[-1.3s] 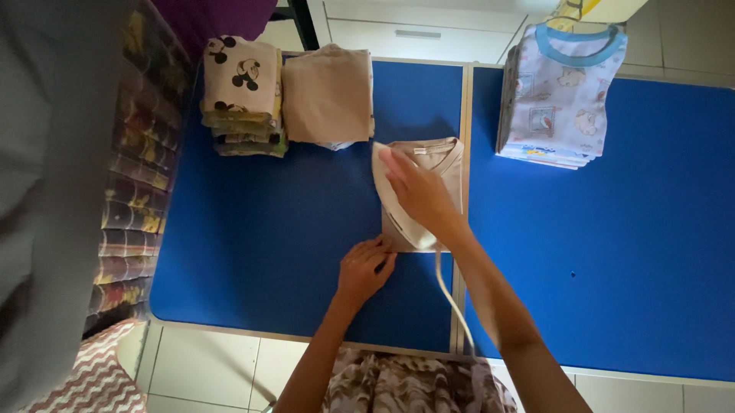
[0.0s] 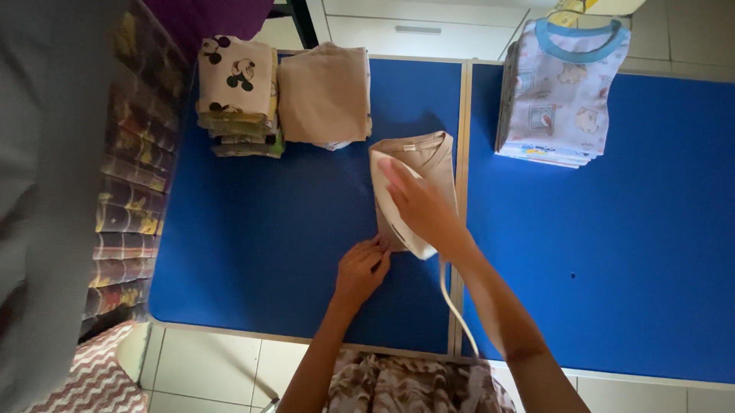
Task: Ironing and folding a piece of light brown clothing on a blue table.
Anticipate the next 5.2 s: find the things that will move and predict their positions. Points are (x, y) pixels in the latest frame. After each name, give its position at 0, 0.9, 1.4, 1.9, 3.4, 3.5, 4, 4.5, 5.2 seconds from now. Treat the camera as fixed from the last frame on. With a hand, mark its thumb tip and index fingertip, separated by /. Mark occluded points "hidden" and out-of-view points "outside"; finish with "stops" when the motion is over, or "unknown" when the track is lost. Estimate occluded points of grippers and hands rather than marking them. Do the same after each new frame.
white and pink iron: (404, 204) (460, 203) (486, 231) (454, 208) (451, 261) (464, 270) (550, 235) (550, 234) (560, 228)
folded light brown T-shirt: (423, 189) (419, 201) (419, 201) (419, 201) (419, 201) (419, 201) (423, 204) (429, 200) (446, 197)
left hand: (388, 253)/(385, 249) (396, 256)/(394, 239) (389, 248)/(389, 235) (373, 155)/(369, 146) (383, 157)/(372, 158) (381, 157)/(372, 157) (368, 155)/(367, 153) (395, 171)/(374, 168) (409, 177)/(398, 165)
right hand: (390, 188)/(390, 162) (461, 175)/(472, 151) (486, 206)/(498, 184) (457, 231)/(433, 206) (427, 269)/(442, 269) (445, 272)/(445, 269) (561, 199)/(569, 219) (557, 195)/(565, 217) (559, 192)/(564, 202)

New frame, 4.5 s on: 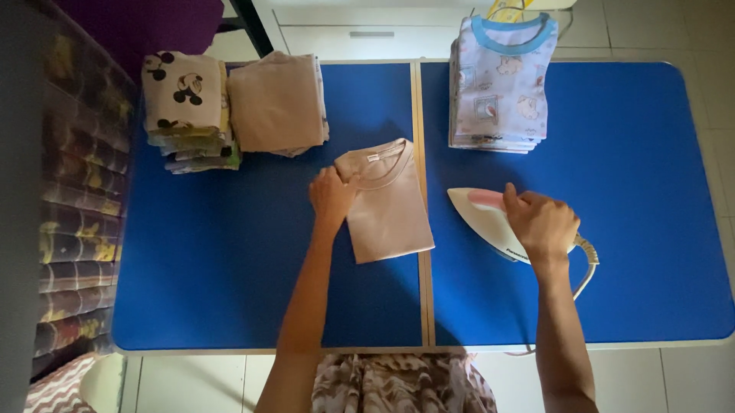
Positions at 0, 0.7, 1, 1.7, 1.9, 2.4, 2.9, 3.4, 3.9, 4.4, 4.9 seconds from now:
white and pink iron: (505, 225) (512, 219) (527, 217) stops
folded light brown T-shirt: (386, 203) (400, 199) (471, 165) (518, 64) (518, 59) (501, 67) (505, 65) (488, 57) (405, 93) (403, 189) (397, 202)
stack of folded pale blue printed shirts: (502, 85) (502, 85) (502, 85) (502, 85) (502, 85) (502, 85) (496, 136) (473, 126) (421, 176) hidden hidden
left hand: (359, 178)/(338, 176) (371, 182)/(359, 171) (432, 163)/(421, 152) (477, 72)/(457, 59) (475, 79)/(461, 55) (457, 78)/(431, 69) (477, 85)/(441, 103) (435, 66)/(439, 92) (385, 146)/(420, 131) (340, 133)/(370, 123) (342, 189)/(343, 172)
right hand: (508, 187)/(519, 207) (509, 184)/(516, 193) (508, 172)/(533, 146) (529, 62)/(521, 52) (529, 62)/(521, 48) (512, 67)/(541, 64) (527, 69)/(508, 76) (500, 92)/(486, 96) (446, 128)/(439, 127) (434, 226)/(430, 203) (452, 193)/(445, 184)

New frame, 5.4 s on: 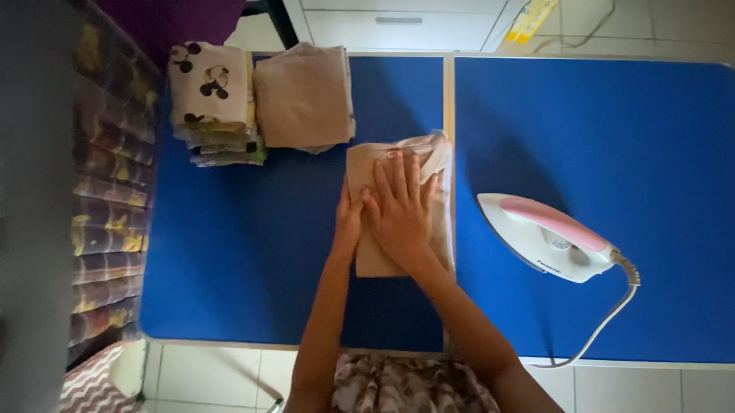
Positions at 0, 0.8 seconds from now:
left hand: (369, 191)/(354, 172) (398, 185)/(354, 154)
right hand: (371, 200)/(391, 160) (413, 189)/(430, 155)

